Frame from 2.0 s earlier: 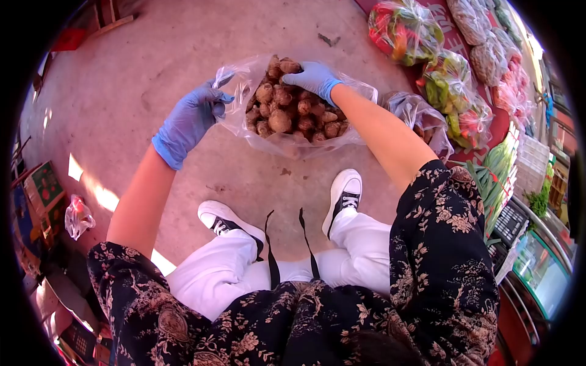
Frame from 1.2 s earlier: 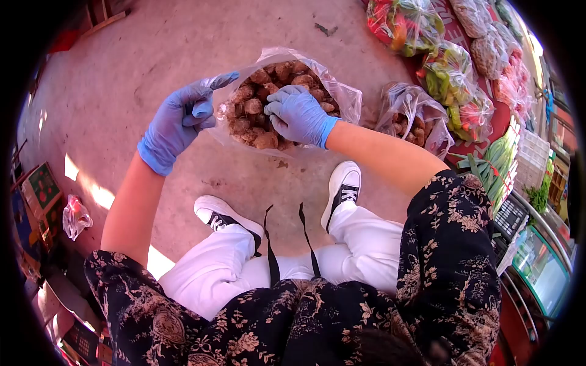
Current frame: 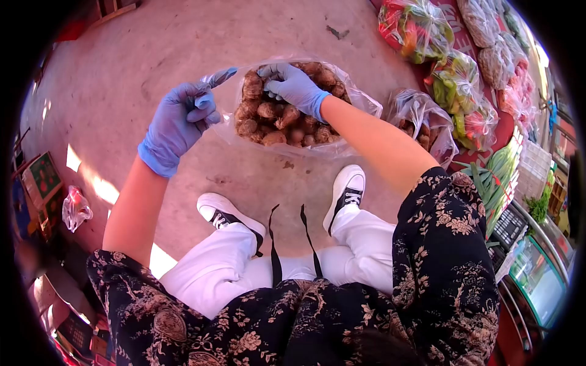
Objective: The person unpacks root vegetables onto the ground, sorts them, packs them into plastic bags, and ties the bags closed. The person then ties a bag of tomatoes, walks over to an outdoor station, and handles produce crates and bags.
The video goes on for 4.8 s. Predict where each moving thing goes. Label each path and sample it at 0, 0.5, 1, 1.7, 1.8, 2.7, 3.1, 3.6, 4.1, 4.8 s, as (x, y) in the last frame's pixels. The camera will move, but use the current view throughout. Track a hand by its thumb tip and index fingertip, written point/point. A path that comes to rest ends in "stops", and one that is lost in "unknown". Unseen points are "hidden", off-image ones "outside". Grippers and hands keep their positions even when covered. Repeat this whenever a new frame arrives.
large clear plastic bag: (295, 105) (298, 105) (283, 111) (288, 108) (289, 107) (297, 98) (295, 96) (298, 98) (293, 107) (315, 57)
heap of brown taro roots: (288, 106) (292, 108) (282, 120) (290, 109) (292, 107) (290, 105) (290, 105) (292, 101) (291, 105) (316, 69)
taro root with a pale pink patch: hidden hidden (275, 85) (346, 62) (347, 62) (359, 69) stops
left hand: (205, 82)/(227, 76) (220, 82)/(241, 73) (210, 84)/(226, 79) (212, 89)/(221, 82) (220, 93)/(214, 85) (251, 56)/(253, 56) (246, 60)/(256, 63) (256, 60)/(261, 69) (254, 76)/(254, 85) (275, 97)/(273, 89)
right hand: (262, 87)/(262, 75) (249, 93)/(257, 75) (287, 91)/(271, 62) (340, 51)/(358, 47) (321, 56)/(340, 37) (280, 63)/(275, 59) (285, 78)/(278, 59) (315, 73)/(303, 50) (339, 66)/(334, 70) (356, 88)/(357, 85)

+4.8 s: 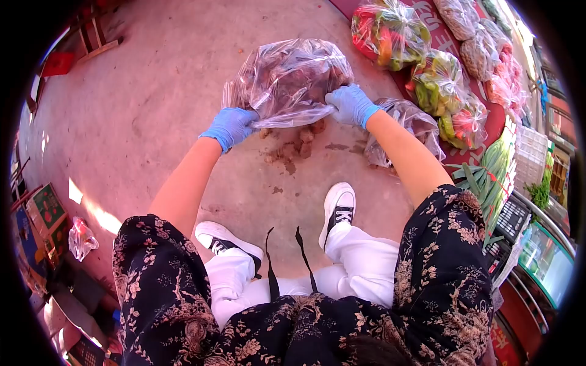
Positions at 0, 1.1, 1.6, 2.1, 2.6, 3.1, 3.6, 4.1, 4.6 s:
large clear plastic bag: (288, 82) (279, 96) (277, 118) (272, 115) (272, 75) (236, 94) (240, 106) (250, 197) (209, 176)
heap of brown taro roots: (288, 96) (289, 117) (274, 107) stops
left hand: (254, 127)/(252, 120) (248, 136)/(248, 124) (243, 170)/(244, 158) (262, 153)/(257, 132) (195, 83)/(198, 77) (191, 87)/(210, 83) (186, 93)/(198, 88) (219, 263)/(209, 251) (163, 199)/(159, 192)
right hand: (333, 108)/(334, 104) (326, 95)/(322, 97) (311, 147)/(315, 132) (330, 130)/(305, 125) (317, 47)/(324, 30) (279, 85)/(294, 57) (259, 88)/(254, 108) (309, 187)/(306, 182) (263, 145)/(258, 126)

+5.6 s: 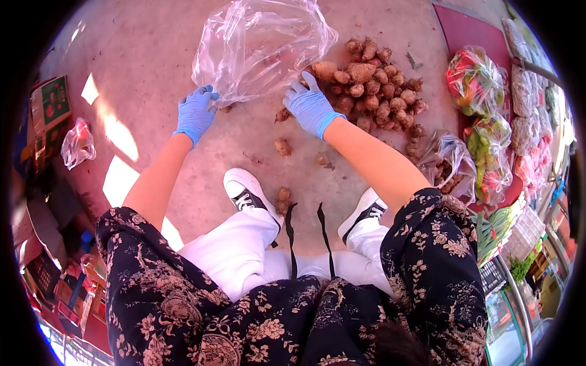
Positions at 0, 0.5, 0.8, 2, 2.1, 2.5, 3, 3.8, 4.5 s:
large clear plastic bag: (261, 48) (260, 35) stops
taro root with a pale pink patch: (418, 106) (418, 106) (418, 106) (418, 106) (418, 106) (418, 106) (418, 106) (448, 113) (448, 107)
knobbly hairy taro root: (283, 199) (283, 199) (283, 199) (295, 171) (317, 160) (406, 141) hidden hidden hidden
left hand: (213, 108)/(215, 96) (206, 106)/(198, 103) (235, 112)/(227, 96) (275, 148)/(278, 150) (289, 142)/(293, 144) (417, 162)/(425, 135) (381, 134)/(371, 119) (430, 133)/(431, 119) (340, 87)/(337, 75)
right hand: (295, 109)/(291, 98) (305, 103)/(315, 90) (310, 107)/(314, 98) (307, 166)/(306, 164) (336, 159)/(335, 155) (414, 158)/(409, 155) (434, 121)/(436, 109) (448, 125)/(453, 118) (428, 114)/(441, 99)

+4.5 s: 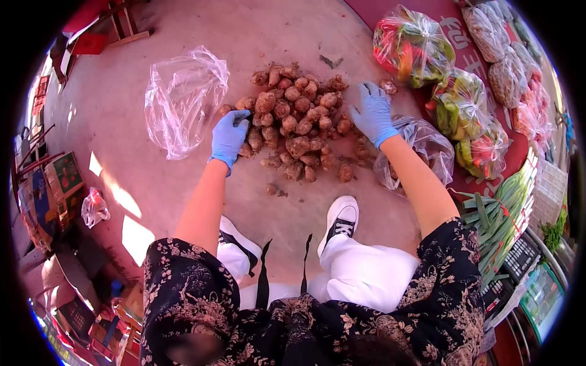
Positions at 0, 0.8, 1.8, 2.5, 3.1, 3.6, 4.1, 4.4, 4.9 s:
large clear plastic bag: (185, 101) (185, 101) (185, 101) (185, 101) (203, 91) (148, 100) (161, 123) stops
oblong brown taro root: hidden hidden (303, 88) (288, 87) (260, 117) (208, 116) (213, 129) (192, 153) (198, 150)
left hand: (248, 123)/(245, 112) (204, 122)/(205, 117) (291, 109)/(289, 84) (275, 108)/(277, 81) (170, 122)/(169, 122) (120, 141)/(125, 131) (139, 150)/(132, 141) (154, 166)/(163, 144) (151, 172)/(162, 153)
right hand: (354, 107)/(360, 84) (284, 75)/(283, 65) (280, 97)/(289, 96) (274, 92)/(277, 98) (231, 122)/(236, 120) (196, 144)/(202, 131) (201, 160)/(186, 145) (181, 180)/(157, 175) (186, 192)/(155, 183)

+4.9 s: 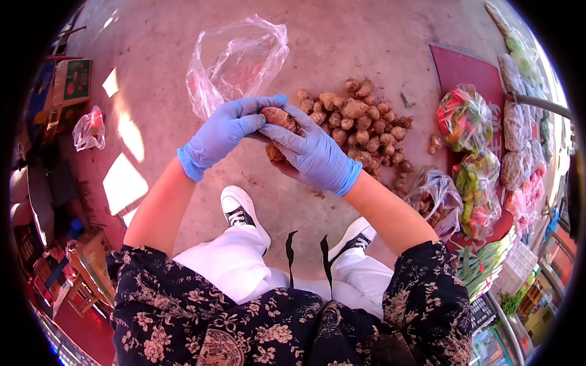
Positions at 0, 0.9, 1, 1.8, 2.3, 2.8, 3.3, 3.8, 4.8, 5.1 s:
oblong brown taro root: (278, 119) (284, 123) (297, 105) (425, 140) stops
small brown taro root: hidden hidden hidden hidden (234, 77) (241, 97) (241, 97) (241, 97) (241, 97) hidden
handful of taro roots: hidden hidden hidden hidden hidden hidden (338, 104) (305, 86) (327, 103) (284, 79)
handful of taro roots: hidden hidden hidden hidden hidden hidden hidden (361, 114) (365, 113) (364, 98)
left hand: (268, 116)/(281, 103) (268, 119)/(280, 110) (289, 99)/(298, 93) (345, 121)/(347, 124) (239, 78)/(237, 69) (328, 111)/(339, 87) (331, 111)/(341, 90) (307, 83)/(303, 91) (319, 81)/(339, 95) (274, 62)/(293, 70)
right hand: (281, 158)/(260, 130) (285, 161)/(269, 135) (296, 145)/(291, 122) (406, 113)/(416, 115) (336, 104)/(347, 86) (346, 117)/(352, 100) (385, 107)/(381, 104) (366, 121)/(377, 107) (366, 125)/(372, 109) (368, 108)/(368, 96)

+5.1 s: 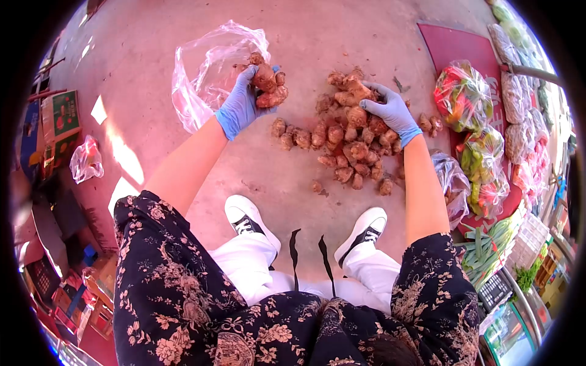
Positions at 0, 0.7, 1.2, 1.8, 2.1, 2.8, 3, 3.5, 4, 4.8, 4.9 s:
large clear plastic bag: (218, 73) (218, 73) (218, 73) (231, 58) (314, 31) (339, 42) stops
handful of taro roots: (267, 84) (196, 84) (191, 91) (212, 68) (304, 23) (325, 38) (325, 38) (325, 38) (325, 38) hidden hidden
handful of taro roots: (355, 91) (215, 65) (215, 73) (236, 55) (332, 25) (340, 45) (340, 45) (340, 45) (340, 45) hidden hidden
large scoop of taro roots: hidden hidden hidden hidden hidden hidden (352, 111) (349, 114) (382, 129) (349, 42) (350, 30)
left hand: (254, 67)/(275, 72) (197, 100)/(183, 90) (180, 116)/(159, 104) (177, 63)/(180, 60) (247, 22)/(246, 21) (285, 93)/(280, 92) (326, 117)/(320, 91) (325, 121)/(322, 96) (356, 129)/(361, 112) (328, 24)/(323, 25) (333, 18)/(310, 14)
right hand: (361, 102)/(359, 88) (208, 71)/(226, 59) (235, 46)/(249, 30) (314, 6)/(306, 6) (416, 24)/(409, 18) (385, 116)/(408, 106) (373, 123)/(388, 102) (368, 126)/(384, 107) (392, 111)/(376, 111) (357, 29)/(349, 32) (372, 12)/(359, 12)

